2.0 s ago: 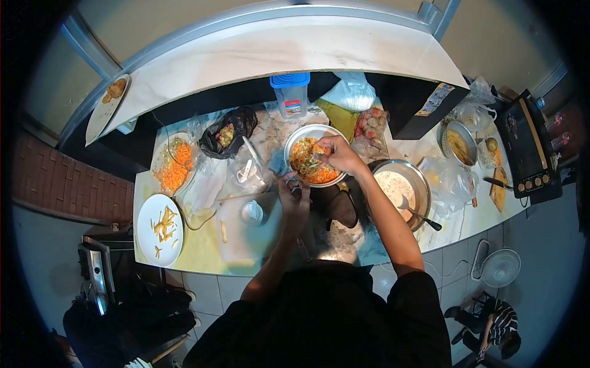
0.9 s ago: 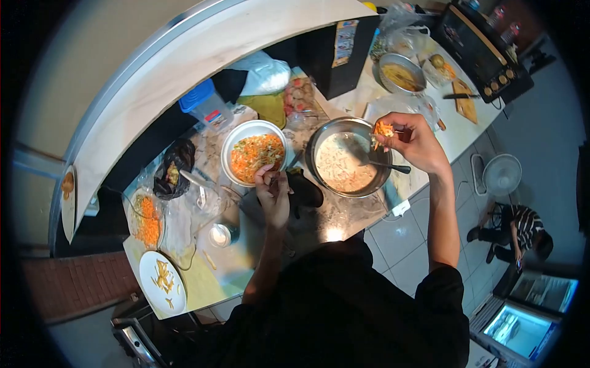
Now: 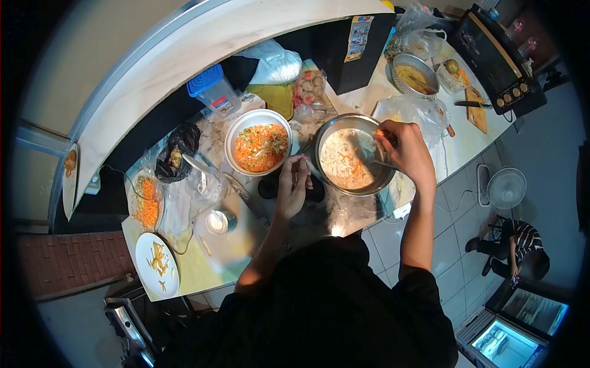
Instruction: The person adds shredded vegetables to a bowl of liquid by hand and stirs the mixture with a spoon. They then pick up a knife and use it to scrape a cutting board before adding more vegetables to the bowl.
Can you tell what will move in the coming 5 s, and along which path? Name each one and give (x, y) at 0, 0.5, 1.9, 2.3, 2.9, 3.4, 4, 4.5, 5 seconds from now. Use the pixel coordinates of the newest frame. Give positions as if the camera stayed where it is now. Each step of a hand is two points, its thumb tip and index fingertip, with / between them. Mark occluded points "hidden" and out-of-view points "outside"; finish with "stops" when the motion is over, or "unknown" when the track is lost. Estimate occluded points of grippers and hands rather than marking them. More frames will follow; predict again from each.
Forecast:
left hand: (305, 161)/(306, 156) (313, 163)/(313, 157) (334, 173)/(331, 160) (328, 171)/(324, 159) (325, 167)/(322, 156) (331, 170)/(328, 159) (331, 171)/(328, 159) (329, 169)/(324, 156) (325, 168)/(315, 151)
right hand: (381, 132)/(384, 128) (379, 131)/(375, 125) (360, 158)/(360, 155) (359, 158)/(358, 156) (386, 148)/(383, 146) (475, 133)/(474, 132) (462, 117)/(462, 112) (429, 161)/(429, 150) (397, 143)/(392, 148)

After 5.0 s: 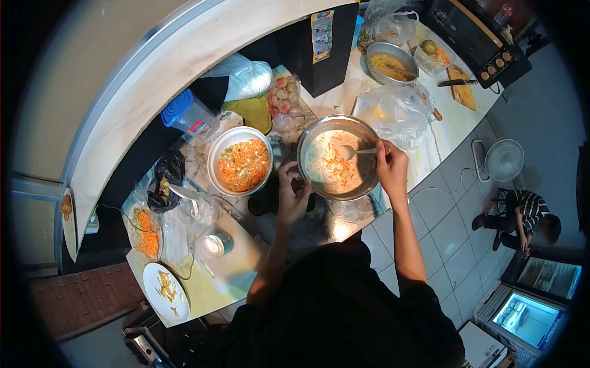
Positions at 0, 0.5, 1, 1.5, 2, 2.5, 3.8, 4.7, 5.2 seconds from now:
metal spoon: (364, 152) (368, 167) (371, 164) (373, 150) (354, 157) (354, 170) (354, 157) (344, 137) (344, 171)
right hand: (380, 140)/(376, 145) (384, 163)/(384, 166) (383, 159)/(383, 164) (388, 152)/(383, 153) (377, 151)/(368, 157) (377, 160)/(368, 167) (367, 151)/(360, 156) (364, 139)/(359, 137) (365, 172)/(359, 177)

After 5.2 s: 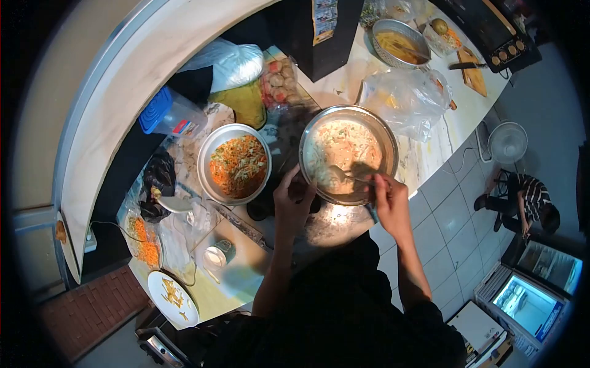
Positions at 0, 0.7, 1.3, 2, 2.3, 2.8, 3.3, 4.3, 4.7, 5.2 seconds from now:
metal spoon: (356, 178) (396, 144) (367, 170) (359, 181) (365, 157) (361, 174) (367, 142) (363, 149) (378, 150) (374, 158)
right hand: (378, 174)/(370, 178) (413, 151)/(407, 149) (386, 170)/(382, 171) (377, 171)/(374, 173) (383, 152)/(379, 154) (389, 166)/(380, 170) (397, 134)/(387, 140) (399, 137)/(386, 143) (402, 146)/(393, 147) (403, 150)/(395, 154)

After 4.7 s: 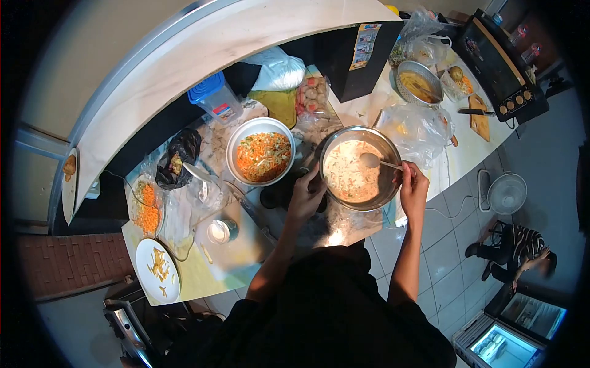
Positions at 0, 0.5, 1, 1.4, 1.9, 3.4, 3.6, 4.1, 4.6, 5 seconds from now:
metal spoon: (385, 164) (381, 168) (378, 169) (375, 168) (379, 169) (380, 188) (371, 166) (391, 192) (381, 163) (369, 190)
right hand: (406, 162)/(399, 164) (406, 163)/(399, 168) (399, 162)/(392, 168) (403, 161)/(392, 168) (411, 165)/(399, 169) (393, 189)/(390, 186) (388, 171)/(385, 166) (405, 185)/(403, 195) (393, 163)/(389, 163) (389, 183)/(385, 188)

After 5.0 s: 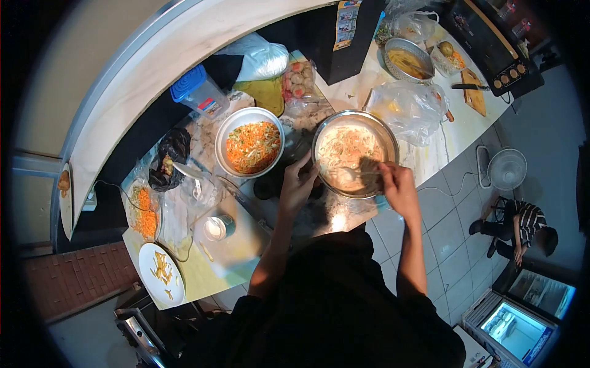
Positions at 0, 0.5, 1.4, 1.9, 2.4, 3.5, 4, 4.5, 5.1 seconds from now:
metal spoon: (364, 172) (385, 164) (375, 185) (366, 177) (367, 152) (368, 177) (383, 152) (356, 162) (373, 141)
right hand: (384, 163)/(381, 169) (401, 165)/(398, 167) (382, 178)/(379, 184) (384, 172)/(383, 175) (373, 149)/(371, 148) (385, 175)/(383, 175) (397, 156)/(395, 152) (364, 167)/(362, 164) (381, 140)/(379, 144)

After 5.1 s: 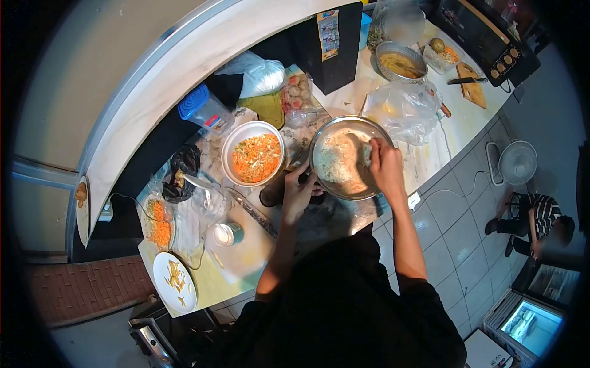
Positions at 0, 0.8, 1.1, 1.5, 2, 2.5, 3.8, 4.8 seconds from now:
metal spoon: (366, 143) (376, 149) (344, 151) (375, 162) (348, 153) (351, 147) (353, 154) (359, 138)
right hand: (373, 140)/(373, 145) (385, 153)/(384, 151) (354, 154)/(353, 151) (385, 160)/(385, 160) (355, 152)/(354, 151) (361, 151)/(358, 144) (365, 151)/(364, 151) (368, 139)/(366, 137)

